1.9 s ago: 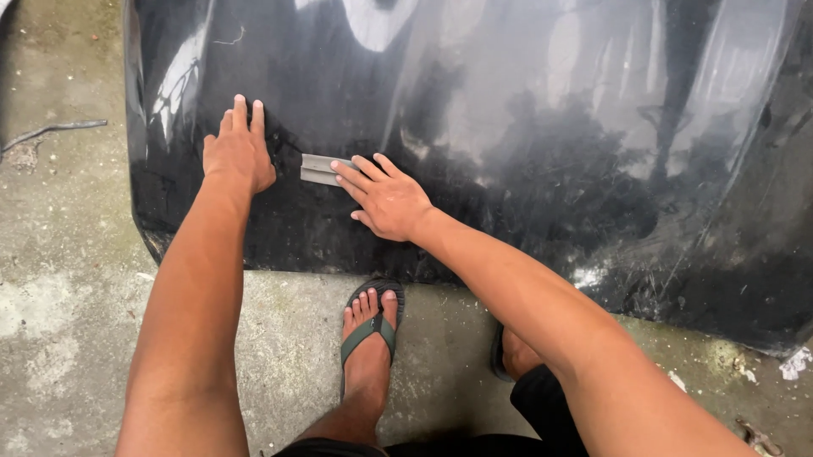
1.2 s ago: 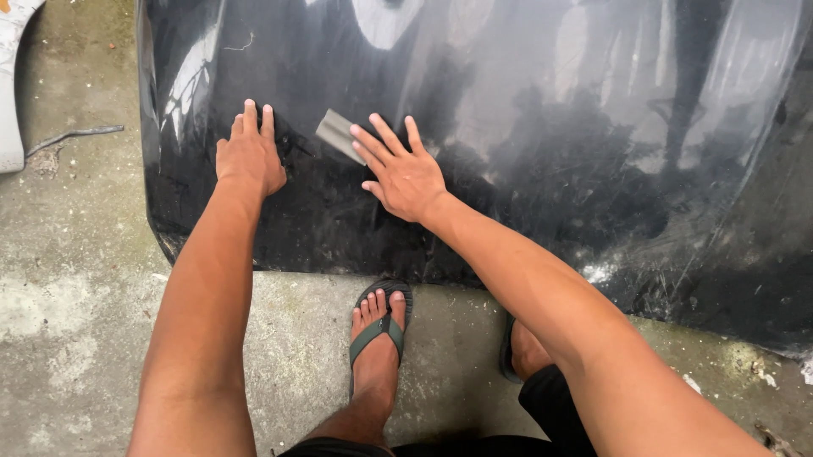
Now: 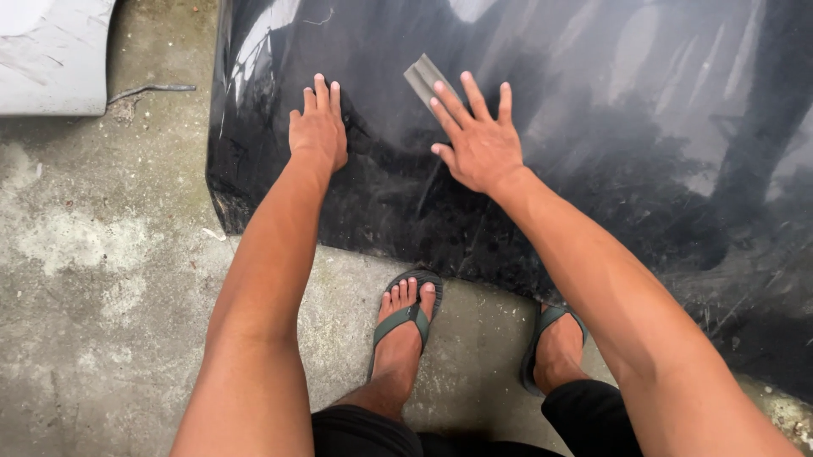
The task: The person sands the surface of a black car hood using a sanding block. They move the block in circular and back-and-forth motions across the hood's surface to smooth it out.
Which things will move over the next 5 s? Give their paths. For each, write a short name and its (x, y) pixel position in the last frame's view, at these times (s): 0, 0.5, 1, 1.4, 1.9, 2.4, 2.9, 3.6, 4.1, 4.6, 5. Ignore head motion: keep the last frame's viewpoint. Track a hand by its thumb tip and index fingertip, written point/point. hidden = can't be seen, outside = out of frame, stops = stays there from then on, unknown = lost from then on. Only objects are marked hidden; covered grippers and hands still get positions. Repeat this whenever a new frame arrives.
gray rectangular sanding block: (434, 86) (431, 84) (448, 60) (429, 102) (437, 74) (437, 76) (436, 71) (437, 75) (456, 79) (509, 67) (637, 83)
left hand: (334, 140)/(332, 85) (335, 141)/(332, 85) (349, 122)/(349, 67) (397, 118)/(415, 61) (400, 136)/(417, 105) (365, 97)/(366, 76) (347, 88)/(346, 60) (373, 103)/(369, 107) (404, 144)/(408, 131) (488, 113)/(511, 83) (473, 137)/(505, 110)
right hand: (432, 148)/(432, 99) (427, 140)/(433, 91) (450, 114)/(456, 65) (435, 151)/(427, 103) (440, 134)/(445, 81) (440, 139)/(445, 83) (442, 139)/(446, 81) (443, 139)/(446, 82) (448, 151)/(463, 92) (530, 92)/(526, 84) (670, 93)/(666, 87)

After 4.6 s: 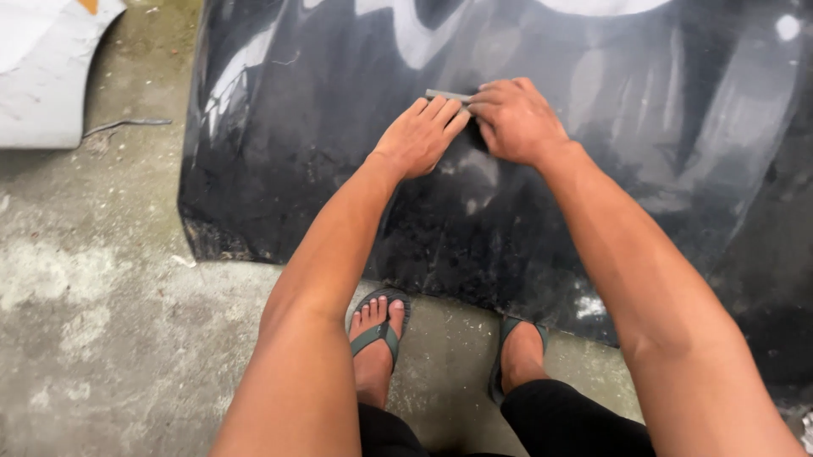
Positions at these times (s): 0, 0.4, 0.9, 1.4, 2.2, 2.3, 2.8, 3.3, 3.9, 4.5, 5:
gray rectangular sanding block: (457, 99) (570, 113) (568, 117) (566, 109) (579, 96) (609, 94) (501, 160) (569, 119) (485, 178) (593, 108) (680, 131)
left hand: (442, 139)/(460, 113) (432, 162)/(458, 137) (429, 163)/(457, 137) (422, 170)/(455, 137) (421, 171)/(456, 137) (422, 169)/(455, 137) (419, 172)/(455, 136) (419, 175)/(454, 138) (425, 173)/(455, 138) (430, 174)/(458, 137) (425, 180)/(454, 143)
right hand: (477, 120)/(474, 113) (597, 120)/(594, 115) (573, 137)/(578, 128) (574, 128)/(575, 119) (588, 113)/(590, 98) (614, 114)/(616, 100) (505, 177)/(503, 167) (567, 138)/(570, 135) (496, 190)/(491, 180) (598, 125)/(601, 122) (673, 157)/(683, 152)

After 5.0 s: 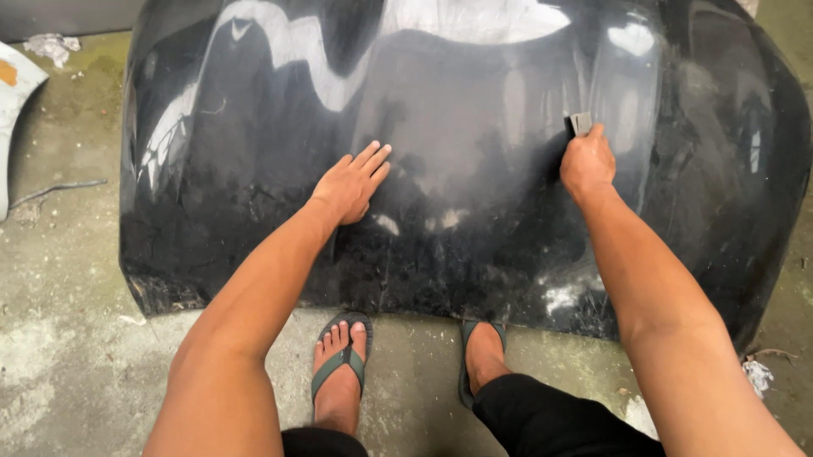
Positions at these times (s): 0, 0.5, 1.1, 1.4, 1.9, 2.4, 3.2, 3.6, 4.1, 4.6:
gray rectangular sanding block: (582, 129) (539, 118) (407, 147) (409, 146) (411, 145) stops
left hand: (364, 203)/(385, 166) (344, 187)/(358, 146) (358, 191)/(381, 149) (368, 188)/(391, 150) (370, 191)/(390, 153) (367, 190)/(389, 153) (366, 195)/(386, 152) (367, 190)/(386, 151) (380, 186)/(414, 150) (405, 184)/(421, 129)
right hand: (580, 153)/(588, 147) (538, 142)/(542, 139) (416, 166)/(413, 149) (426, 175)/(414, 157) (430, 164)/(420, 150) (425, 175)/(415, 155) (435, 181)/(422, 158) stops

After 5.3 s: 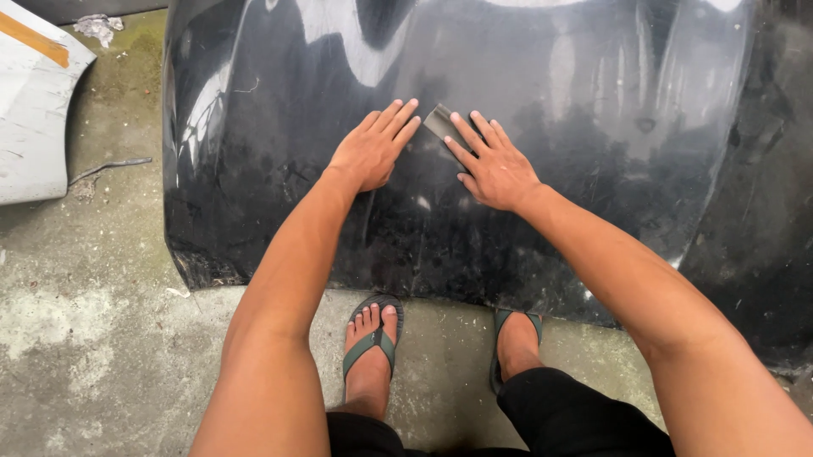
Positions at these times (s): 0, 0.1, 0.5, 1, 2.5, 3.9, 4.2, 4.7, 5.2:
gray rectangular sanding block: (450, 132) (450, 137) (449, 135) (589, 73) (632, 87) (469, 89) (468, 88) (635, 81) (587, 70)
left hand: (389, 160)/(416, 119) (380, 161)/(406, 118) (378, 163)/(405, 119) (384, 165)/(408, 131) stops
right hand: (460, 176)/(446, 140) (460, 179)/(444, 144) (462, 175)/(449, 137) (555, 109)/(590, 74) (591, 121)/(630, 91) (450, 126)/(469, 86) (455, 128)/(469, 87) (602, 92)/(645, 82) (552, 90)/(588, 66)

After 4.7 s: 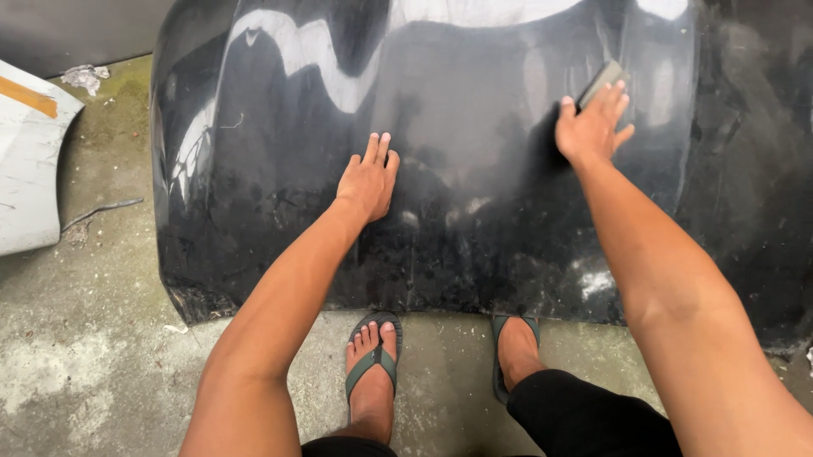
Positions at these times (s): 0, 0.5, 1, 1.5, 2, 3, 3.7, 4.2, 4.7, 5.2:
gray rectangular sanding block: (602, 88) (556, 81) (521, 87) stops
right hand: (572, 100)/(611, 87) (526, 102)/(557, 77) (502, 121)/(520, 86) stops

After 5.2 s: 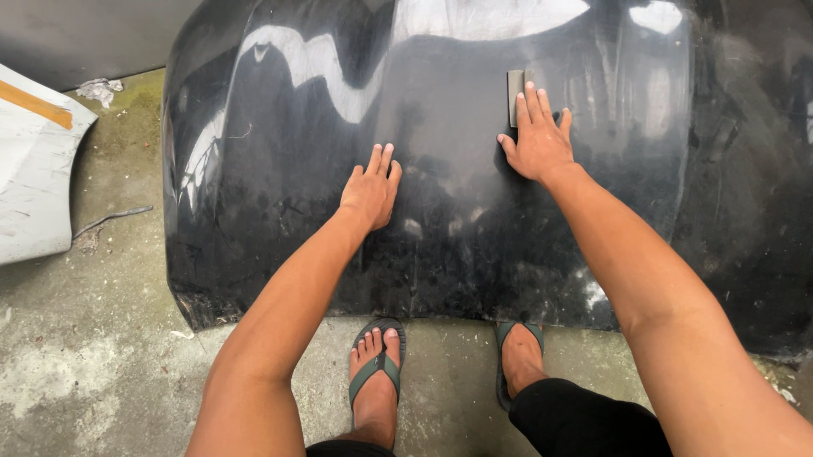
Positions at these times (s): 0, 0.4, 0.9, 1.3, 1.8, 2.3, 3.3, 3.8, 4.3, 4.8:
gray rectangular sanding block: (522, 98) (522, 98) (523, 98) (522, 97) (522, 98) (523, 98) (525, 99) (525, 97) (525, 99) (503, 97)
left hand: (380, 197)/(396, 161) (380, 198)/(396, 161) (378, 196)/(396, 161) (380, 197)/(396, 161) (378, 196)/(396, 161) (377, 198)/(396, 162) (353, 194)/(361, 149) (323, 208)/(332, 160) (333, 204)/(326, 173) (338, 216)/(327, 173)
right hand: (502, 135)/(522, 97) (502, 135)/(522, 97) (502, 134)/(522, 97) (502, 134)/(522, 97) (501, 134)/(521, 97) (503, 134)/(523, 97) (505, 136)/(524, 99) (505, 136)/(526, 98) (504, 138)/(526, 99) (486, 140)/(505, 94)

